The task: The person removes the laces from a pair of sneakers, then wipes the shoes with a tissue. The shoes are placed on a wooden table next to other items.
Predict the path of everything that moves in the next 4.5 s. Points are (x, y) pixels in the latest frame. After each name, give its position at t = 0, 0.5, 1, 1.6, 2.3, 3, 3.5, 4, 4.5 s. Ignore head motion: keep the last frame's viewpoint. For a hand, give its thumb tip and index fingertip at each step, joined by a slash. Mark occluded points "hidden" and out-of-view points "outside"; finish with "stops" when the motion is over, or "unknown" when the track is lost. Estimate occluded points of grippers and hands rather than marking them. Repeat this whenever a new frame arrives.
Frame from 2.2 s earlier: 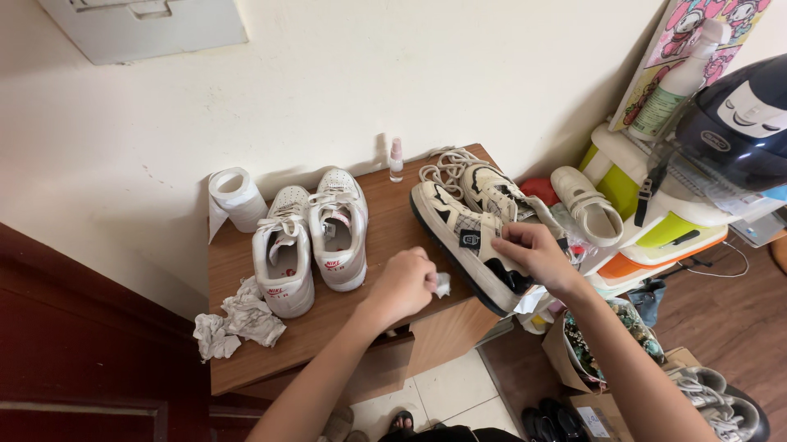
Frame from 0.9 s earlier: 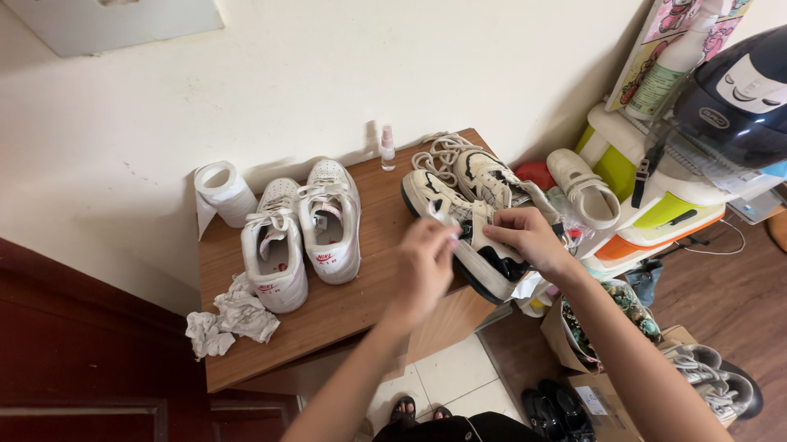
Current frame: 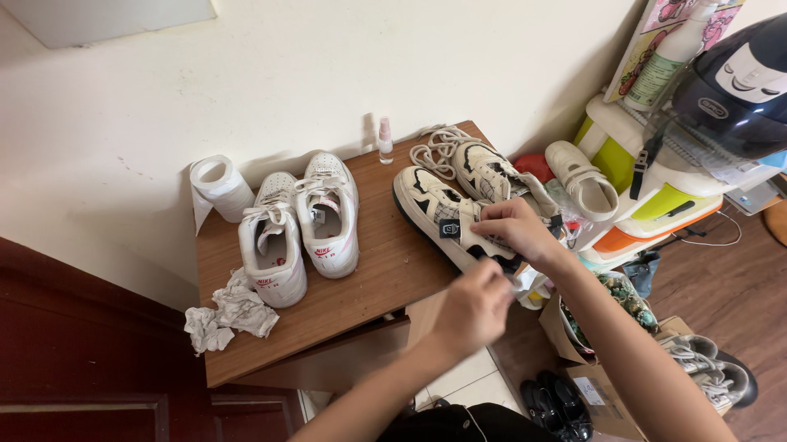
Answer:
cream and black sneaker: (451, 223) (444, 230) (404, 240) (414, 247) (400, 256) stops
small crumpled tissue: (516, 284) (399, 287) (204, 291) hidden hidden hidden hidden hidden hidden
toilet paper roll: (221, 188) (221, 188) (221, 188) (221, 190) (336, 154) (476, 166) (474, 210) (473, 248) (477, 233)
left hand: (511, 295)/(508, 292) (402, 294)/(399, 288) (206, 292)/(196, 289) (201, 223)/(179, 209) (301, 142)/(306, 146) (443, 239)/(461, 230) (440, 192)/(470, 183) (468, 237)/(478, 199) (415, 235)/(463, 211)
right hand: (475, 227)/(483, 239) (468, 224)/(477, 231) (389, 226)/(411, 230) (367, 220)/(378, 221) (325, 205)/(314, 120) (494, 158)/(485, 145) (462, 229)/(448, 208) (495, 218)/(469, 249) (509, 229)/(521, 173)

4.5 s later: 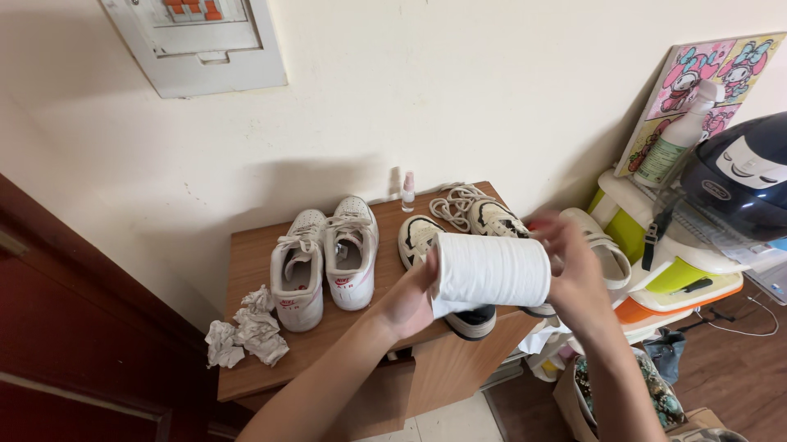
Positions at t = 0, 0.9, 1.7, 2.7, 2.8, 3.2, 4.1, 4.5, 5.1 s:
cream and black sneaker: (430, 252) (430, 252) (430, 252) (430, 252) (430, 252) (430, 252) (440, 256) (452, 247) (443, 237)
toilet paper roll: (491, 271) (451, 297) (271, 189) (266, 215) stops
white tissue sheet: hidden hidden (160, 111) (457, 189) (489, 199) (390, 213) (418, 223) (438, 243) (479, 299)
left hand: (433, 261)/(479, 250) (388, 206)/(435, 214) (210, 158)/(222, 141) (425, 181)/(443, 178) (429, 197)/(421, 180) (384, 228)/(387, 227) (401, 244)/(405, 210) (433, 271)/(436, 237) (494, 343)/(494, 306)
right hand: (519, 268)/(533, 221) (466, 303)/(454, 304) (280, 186)/(272, 172) (473, 183)/(463, 196) (512, 192)/(493, 199) (461, 251)/(463, 269) (433, 276)/(466, 300) (461, 243)/(450, 265) (463, 243)/(455, 263)

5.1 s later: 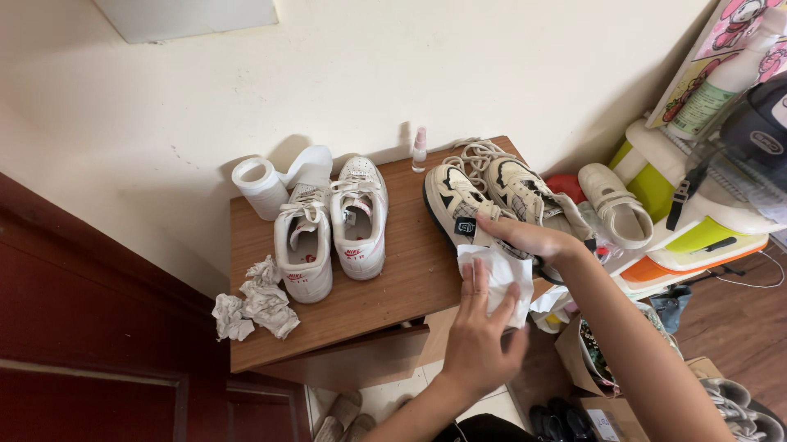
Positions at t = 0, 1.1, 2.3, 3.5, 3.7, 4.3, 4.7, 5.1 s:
cream and black sneaker: (467, 221) (471, 229) (479, 244) (468, 234) (478, 240) (472, 235) (477, 248) (469, 237)
white tissue sheet: (498, 280) (502, 295) (399, 289) (497, 281) (475, 330) (497, 289) (487, 384) (475, 266)
left hand: (515, 327)/(516, 287) (487, 300)/(491, 294) (389, 289)/(408, 261) (498, 305)/(508, 286) (491, 364)/(490, 365) (501, 319)/(508, 302) (477, 370)/(484, 373) (464, 276)/(464, 263)
right hand: (479, 217)/(469, 237) (472, 223)/(469, 246) (472, 222)/(462, 248) (471, 220)/(473, 228) (471, 222)/(461, 248) (468, 225)/(468, 237) (470, 224)/(462, 251) (464, 224)/(463, 258)

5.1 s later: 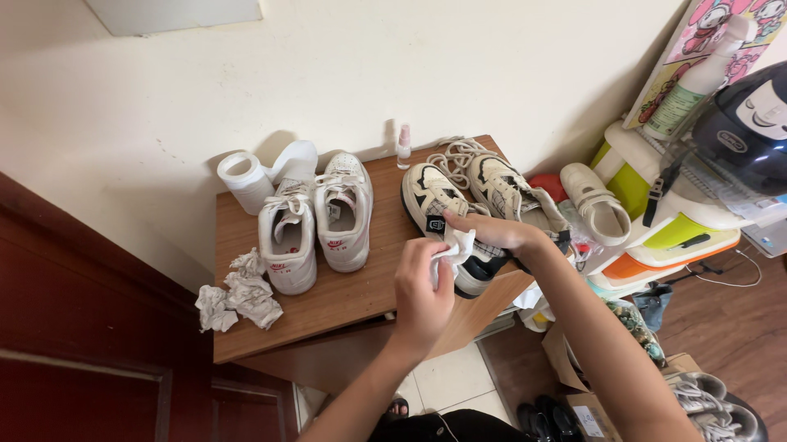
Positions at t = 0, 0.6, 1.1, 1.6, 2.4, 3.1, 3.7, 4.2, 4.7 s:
cream and black sneaker: (448, 221) (445, 223) (452, 229) (451, 224) (460, 213) (461, 219) (439, 236) (445, 236) (448, 215)
white tissue sheet: (455, 250) (478, 256) (340, 253) (444, 245) (482, 257) (464, 258) (367, 248) (397, 245) (429, 192)
left hand: (444, 260)/(444, 248) (470, 261)/(465, 253) (339, 248)/(333, 235) (432, 246)/(425, 242) (469, 266)/(468, 253) (446, 255)/(455, 238) (365, 250)/(366, 244) (397, 250)/(398, 243) (428, 209)/(416, 186)
right hand: (448, 214)/(447, 248) (467, 190)/(446, 216) (473, 188)/(451, 215) (465, 197)/(464, 212) (462, 215)/(460, 239) (466, 211)/(456, 233) (438, 288)/(439, 246) (451, 278)/(474, 274) (440, 178)/(438, 191)

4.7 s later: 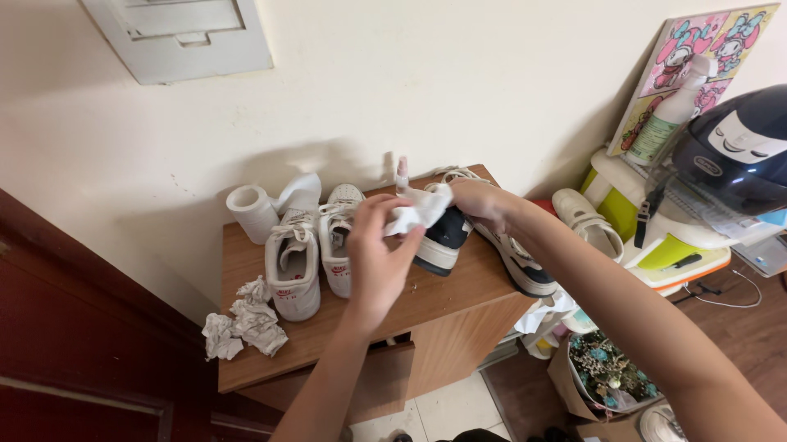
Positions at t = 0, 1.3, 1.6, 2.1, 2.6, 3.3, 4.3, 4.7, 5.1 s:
cream and black sneaker: (440, 233) (470, 201) (471, 179) (477, 189) (470, 184) (468, 181) (465, 187) (457, 183) (455, 186)
white tissue sheet: (421, 211) (478, 161) (462, 218) (489, 159) (451, 238) (446, 233) (432, 234) (415, 186) (411, 199)
left hand: (420, 227)/(408, 206) (462, 157)/(465, 142) (465, 209)/(462, 198) (471, 182)/(474, 158) (441, 249)/(443, 235) (427, 238)/(425, 227) (421, 238)/(425, 229) (414, 190)/(414, 179) (415, 203)/(413, 193)
right hand: (431, 199)/(430, 212) (483, 161)/(467, 157) (500, 151)/(476, 157) (516, 152)/(476, 151) (531, 152)/(491, 148) (507, 153)/(479, 149) (504, 163)/(492, 176) (487, 169)/(484, 185) (470, 186)/(503, 201)

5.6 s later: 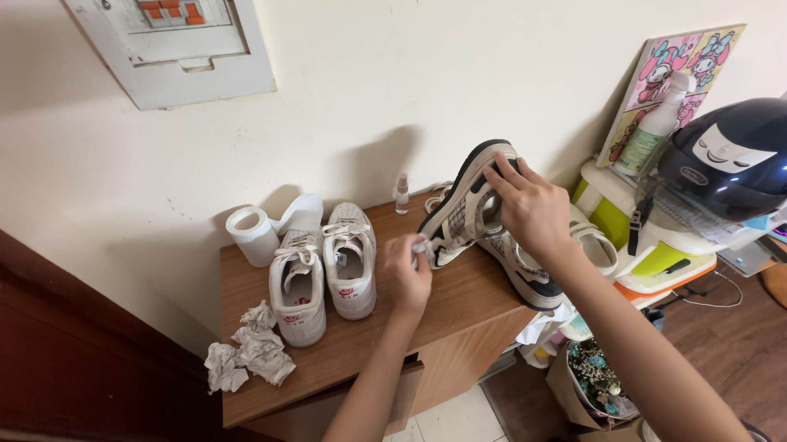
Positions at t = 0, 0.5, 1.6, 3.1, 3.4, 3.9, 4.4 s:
cream and black sneaker: (470, 204) (481, 217) (469, 208) (423, 264) (420, 265) (430, 257) (430, 257)
white tissue sheet: (421, 248) (431, 242) (428, 215) (461, 329) (458, 329) (452, 328) (387, 241)
left hand: (420, 247)/(420, 239) (428, 241)/(424, 236) (419, 223)/(420, 209) (451, 349)/(458, 335) (474, 333)/(478, 323) (444, 328)/(453, 323) (383, 235)/(383, 227)
right hand: (519, 191)/(488, 168) (534, 206)/(515, 186) (500, 199)/(479, 181) (413, 212)/(404, 191) (412, 284)/(404, 234) (423, 250)/(417, 216) (516, 220)/(520, 230)

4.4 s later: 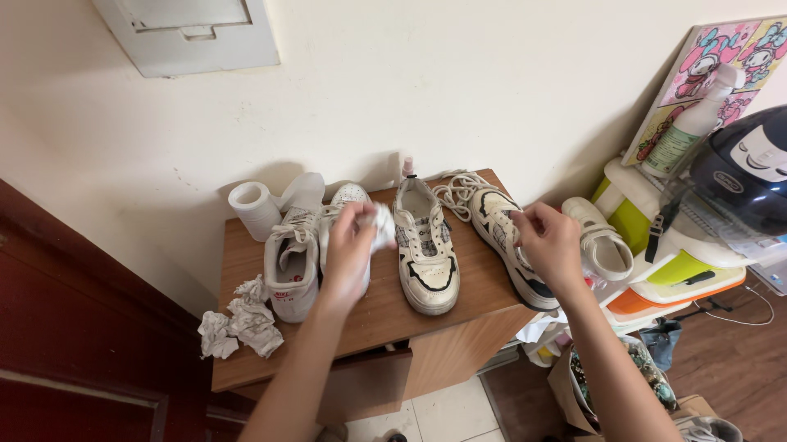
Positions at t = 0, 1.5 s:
white tissue sheet: (379, 227) (485, 251)
small clear spray bottle with pink top: (407, 168) (435, 139)
left hand: (377, 220)/(379, 213) (439, 125)/(429, 137)

